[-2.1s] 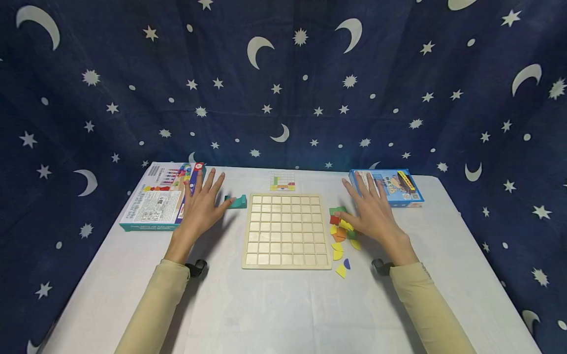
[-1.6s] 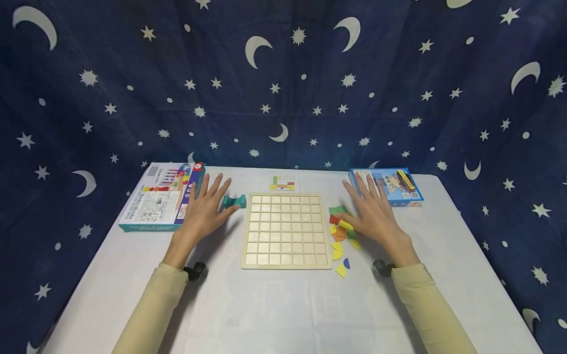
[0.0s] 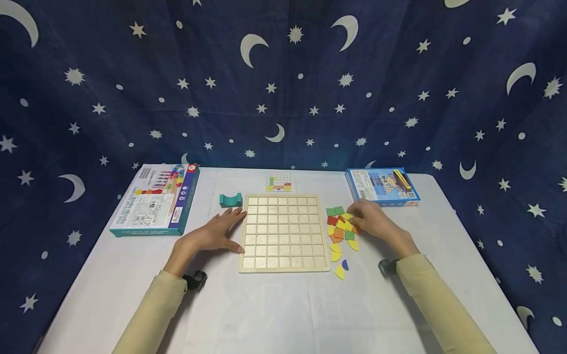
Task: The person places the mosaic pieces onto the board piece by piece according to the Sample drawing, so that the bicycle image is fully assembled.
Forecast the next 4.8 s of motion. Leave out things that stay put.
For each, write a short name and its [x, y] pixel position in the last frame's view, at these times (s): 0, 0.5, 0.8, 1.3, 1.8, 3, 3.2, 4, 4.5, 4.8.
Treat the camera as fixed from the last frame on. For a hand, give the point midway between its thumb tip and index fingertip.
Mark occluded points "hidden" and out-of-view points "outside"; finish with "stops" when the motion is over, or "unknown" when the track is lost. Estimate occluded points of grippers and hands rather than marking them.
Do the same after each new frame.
yellow quarter-circle mosaic piece: [346, 217] [346, 216] [344, 212] [329, 210] [308, 209] [274, 217] stops
right hand: [351, 218] [349, 217] [345, 213] [329, 210] [309, 208] [272, 213] [271, 215] [271, 218] [283, 216] [295, 215]

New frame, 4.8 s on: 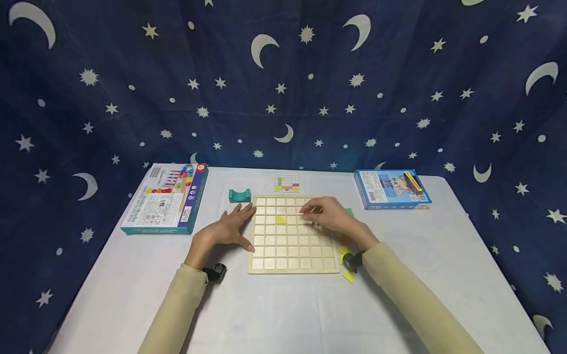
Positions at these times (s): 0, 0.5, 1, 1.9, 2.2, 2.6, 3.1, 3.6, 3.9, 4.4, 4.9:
green square mosaic piece: [339, 213] [339, 213] [339, 213] [334, 212] [323, 211] [304, 211] [287, 213] [273, 217] stops
right hand: [304, 217] [331, 214] [343, 213] [336, 211] [325, 208] [308, 210] [290, 211] [275, 216] [273, 219] [275, 220] [292, 216]

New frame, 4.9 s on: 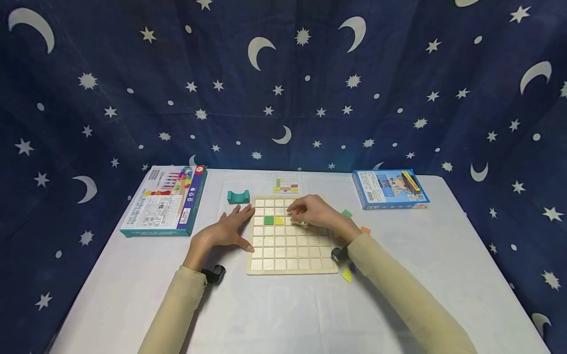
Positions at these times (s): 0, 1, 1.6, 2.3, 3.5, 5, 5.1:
green square mosaic piece: [346, 213] hidden [346, 214] [343, 215] [304, 218] [269, 228] [268, 228]
right hand: [291, 217] [333, 211] [347, 214] [344, 212] [307, 214] [270, 231] [270, 231]

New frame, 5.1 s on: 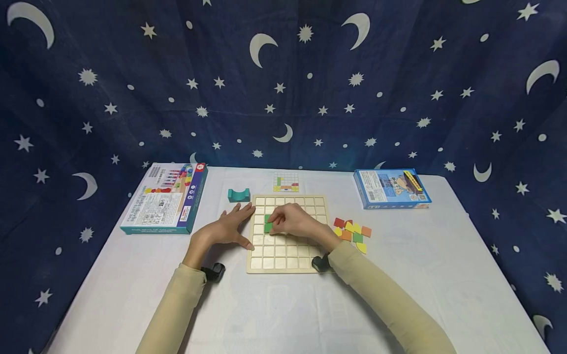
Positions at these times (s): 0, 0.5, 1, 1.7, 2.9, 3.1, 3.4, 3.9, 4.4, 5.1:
green square mosaic piece: [357, 238] [357, 238] hidden hidden hidden hidden hidden [359, 235] [348, 230] [315, 228]
right hand: [270, 230] [275, 230] [300, 232] [335, 238] [358, 236] [363, 239] [363, 239] [362, 239] [350, 230] [317, 228]

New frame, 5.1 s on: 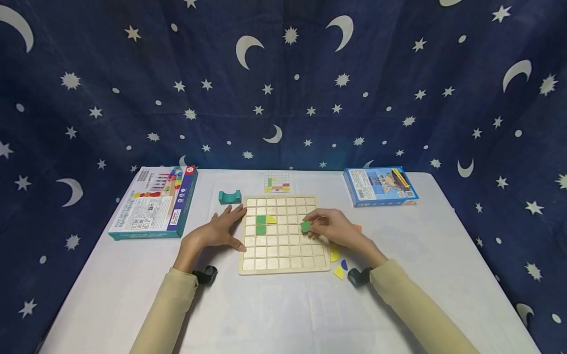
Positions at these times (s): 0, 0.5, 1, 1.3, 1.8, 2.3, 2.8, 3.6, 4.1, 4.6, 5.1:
green square mosaic piece: [306, 227] [288, 230] [271, 237] [265, 238] stops
right hand: [308, 227] [290, 232] [273, 238] [266, 240] [262, 242] [274, 238] [299, 239] [334, 245] [336, 249] [338, 253] [339, 254]

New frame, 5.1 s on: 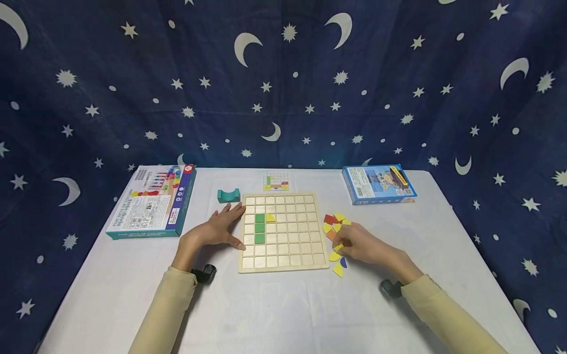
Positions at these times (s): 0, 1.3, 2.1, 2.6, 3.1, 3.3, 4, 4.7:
yellow quarter-circle mosaic piece: [338, 248] [281, 243] [252, 248] stops
right hand: [338, 252] [283, 242] [254, 246] [249, 248] [250, 249] [259, 249] [303, 249] [336, 259]

